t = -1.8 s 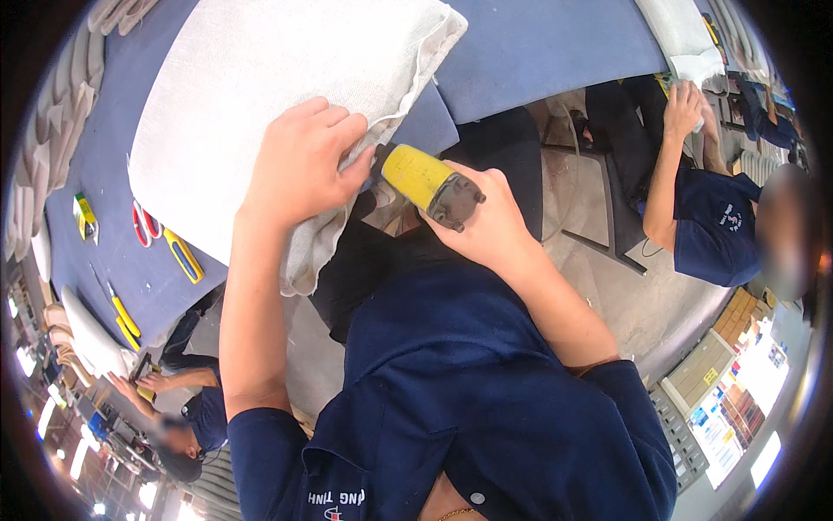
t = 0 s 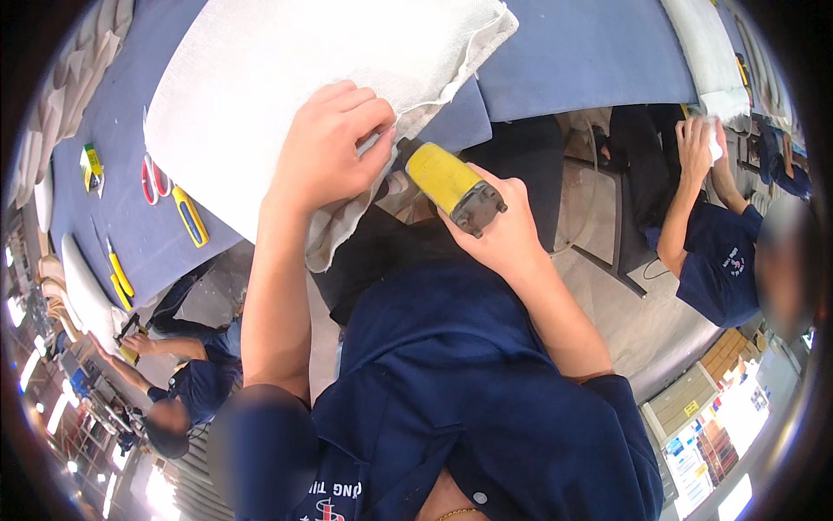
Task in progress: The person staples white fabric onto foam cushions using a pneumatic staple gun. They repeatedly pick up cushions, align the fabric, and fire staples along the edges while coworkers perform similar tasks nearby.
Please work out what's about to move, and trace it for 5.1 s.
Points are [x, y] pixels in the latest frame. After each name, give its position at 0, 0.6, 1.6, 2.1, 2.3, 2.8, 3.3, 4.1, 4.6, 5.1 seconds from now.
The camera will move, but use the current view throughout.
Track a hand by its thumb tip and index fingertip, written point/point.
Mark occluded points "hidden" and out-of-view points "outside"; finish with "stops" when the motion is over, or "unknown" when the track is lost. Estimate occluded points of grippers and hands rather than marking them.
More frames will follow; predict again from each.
white fabric-covered seat cushion: [306, 72] [318, 52] [335, 41] [334, 50] [338, 42] [336, 46] [330, 43] [328, 44] [333, 52] [326, 52]
yellow pneumatic staple gun: [449, 184] [471, 210] [470, 175] [465, 167] [449, 163] [463, 184] [452, 178] [448, 187] [445, 190] [444, 194]
left hand: [387, 132]/[379, 130] [400, 128]/[381, 131] [411, 112]/[382, 121] [411, 114]/[384, 124] [412, 112]/[386, 122] [401, 125]/[374, 130] [408, 121]/[381, 130] [396, 133]/[372, 137] [397, 146]/[370, 154] [389, 143]/[363, 146]
right hand: [438, 211]/[446, 176] [463, 231]/[474, 200] [475, 201]/[482, 159] [464, 193]/[467, 160] [458, 193]/[461, 165] [461, 212]/[467, 175] [456, 198]/[463, 165] [456, 213]/[452, 171] [450, 209]/[453, 180] [451, 217]/[449, 182]

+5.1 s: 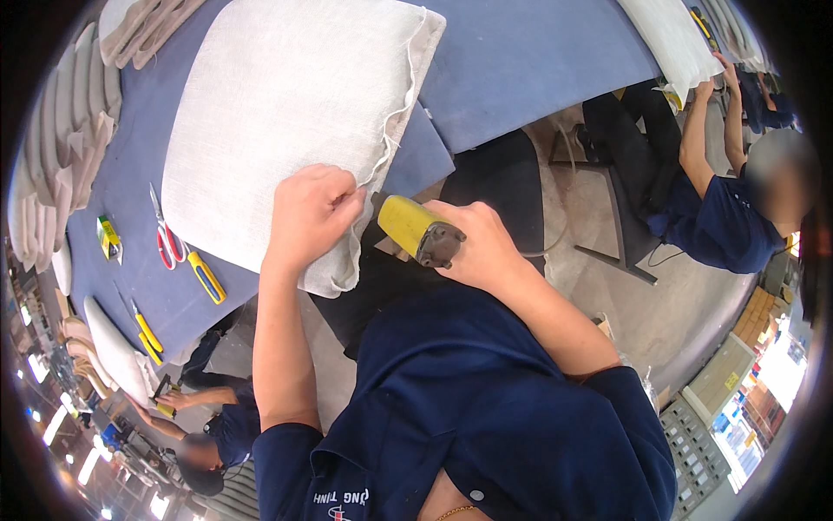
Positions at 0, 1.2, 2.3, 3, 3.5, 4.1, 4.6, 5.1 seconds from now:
white fabric-covered seat cushion: [292, 125] [292, 123] [280, 109] [357, 71] [360, 80] [362, 91] [355, 86] [360, 77]
yellow pneumatic staple gun: [418, 229] [399, 230] [504, 144] [510, 150] [512, 153] [464, 214] [450, 222] [438, 218]
left hand: [360, 194]/[339, 200] [355, 198]/[335, 203] [240, 238]/[247, 198] [307, 202]/[297, 229] [410, 167]/[380, 165] [404, 160]/[374, 169] [404, 159]/[372, 171] [409, 160]/[380, 171]
right hand: [428, 249]/[420, 218] [415, 254]/[416, 225] [495, 160]/[495, 151] [498, 164]/[501, 150] [498, 168]/[501, 155] [460, 239]/[466, 191] [449, 247]/[447, 192] [443, 242]/[442, 203]

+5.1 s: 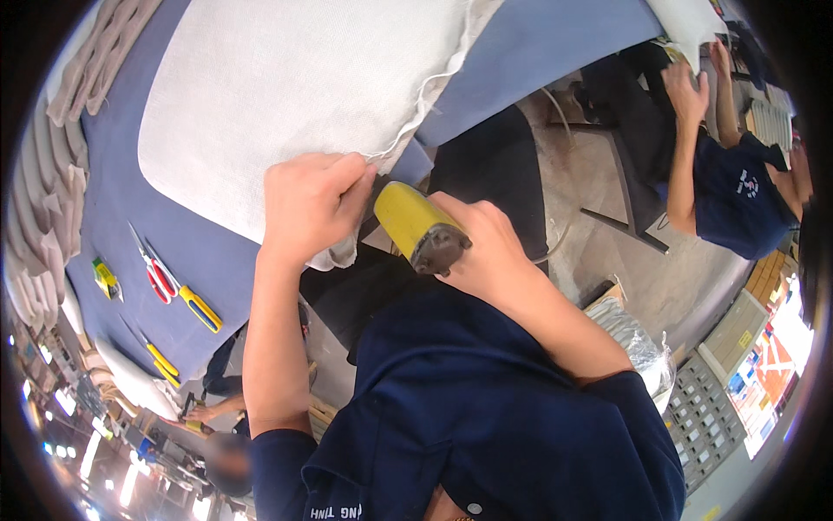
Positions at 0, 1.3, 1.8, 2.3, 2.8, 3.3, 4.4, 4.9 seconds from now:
white fabric-covered seat cushion: [302, 85] [306, 72] [302, 75] [299, 73] [302, 77] [305, 81] [302, 82] [304, 68]
yellow pneumatic staple gun: [419, 227] [407, 234] [408, 242] [402, 235] [509, 213] [477, 229] [434, 228] [455, 240]
left hand: [376, 170]/[344, 189] [355, 189]/[329, 203] [351, 184]/[323, 200] [351, 182]/[327, 197] [267, 230]/[241, 213] [338, 179]/[318, 188] [372, 180]/[347, 196] [372, 193]/[344, 207]
right hand: [428, 252]/[422, 210] [430, 259]/[415, 217] [422, 260]/[415, 224] [421, 260]/[413, 220] [489, 235]/[493, 211] [469, 250]/[473, 223] [437, 255]/[429, 207] [456, 271]/[448, 218]

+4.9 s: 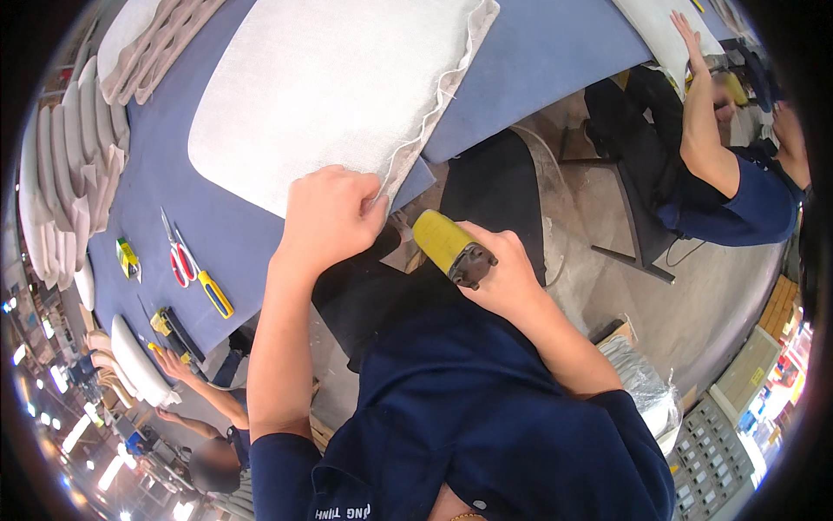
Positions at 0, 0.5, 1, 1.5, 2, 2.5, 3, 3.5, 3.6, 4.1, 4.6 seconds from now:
white fabric-covered seat cushion: [332, 89] [334, 98] [333, 89] [330, 96] [338, 94] [331, 81] [339, 99] [338, 104] [337, 96] [350, 108] [346, 103]
yellow pneumatic staple gun: [452, 246] [433, 249] [433, 242] [430, 248] [424, 250] [431, 246] [441, 252] [435, 250] [444, 249] [449, 258] [448, 254]
left hand: [381, 198]/[356, 208] [378, 190]/[358, 202] [377, 200]/[350, 209] [374, 200]/[351, 206] [379, 200]/[357, 208] [379, 206]/[350, 213] [370, 203]/[351, 214] [368, 210]/[346, 221] [370, 217]/[345, 225] [372, 207]/[348, 220] [365, 211]/[337, 220]
right hand: [452, 275]/[446, 225] [437, 270]/[430, 222] [435, 262]/[432, 226] [433, 272]/[426, 230] [429, 273]/[428, 231] [439, 281]/[432, 243] [427, 273]/[422, 234] [423, 281]/[421, 234] [423, 279]/[424, 238] [420, 278]/[423, 253] [419, 277]/[417, 258]

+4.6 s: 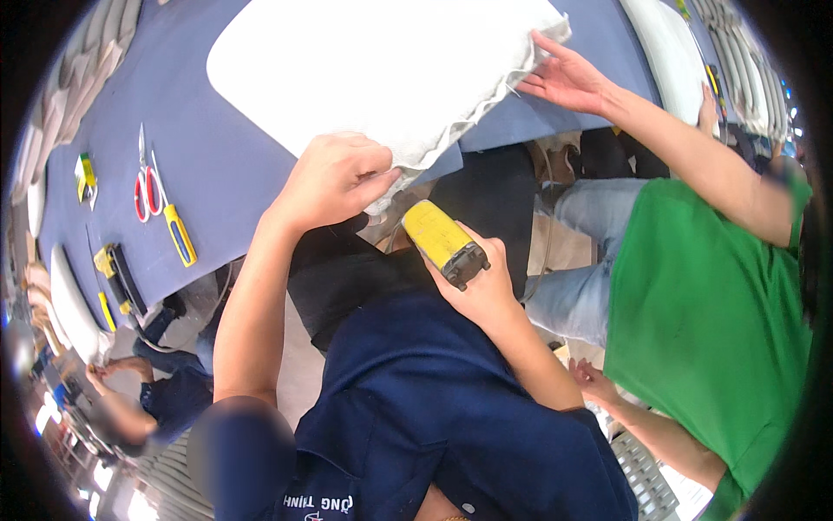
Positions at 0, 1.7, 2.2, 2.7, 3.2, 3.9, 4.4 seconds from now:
white fabric-covered seat cushion: [380, 68] [453, 19] stops
yellow pneumatic staple gun: [444, 242] [436, 172] [287, 137] [256, 145] stops
left hand: [395, 175]/[363, 176] [300, 197]/[284, 172] [259, 251]/[240, 231] [219, 221]/[215, 215] [201, 160]/[197, 163] stops
right hand: [426, 256]/[428, 237] [448, 215]/[430, 176] [298, 187]/[291, 124] [325, 206]/[310, 193] [476, 178]/[495, 150] [483, 159]/[511, 143] [483, 157]/[510, 143]

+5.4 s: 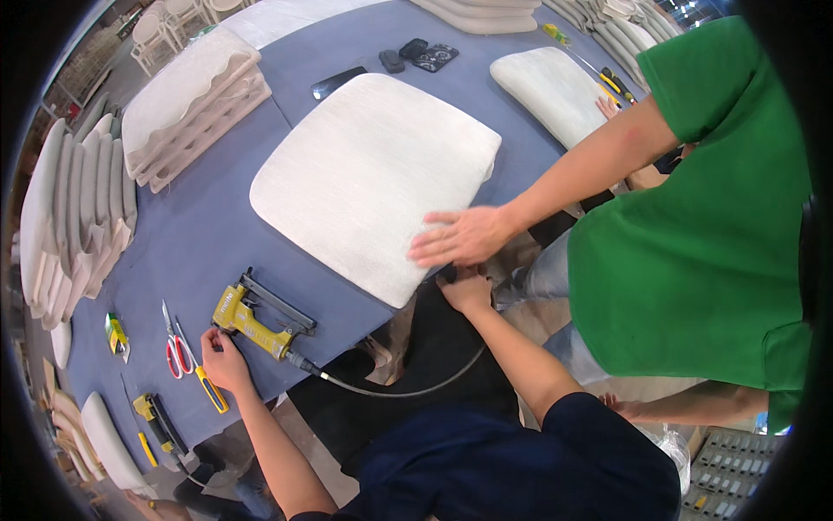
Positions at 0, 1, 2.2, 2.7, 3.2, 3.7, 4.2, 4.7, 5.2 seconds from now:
left hand: [219, 333]/[215, 332] [218, 332]/[214, 331] [497, 215]/[499, 172] [493, 212]/[488, 165] [493, 215]/[492, 172] [407, 228]/[396, 184] [334, 289]/[308, 262] [334, 316]/[316, 292] [364, 324]/[336, 290]
right hand: [438, 278]/[456, 253] [437, 278]/[457, 254] [438, 280]/[454, 253] [438, 279]/[452, 256] [437, 278]/[451, 256] [444, 275]/[454, 258] [428, 212]/[442, 175] [426, 309]/[419, 286] [473, 132]/[483, 120]

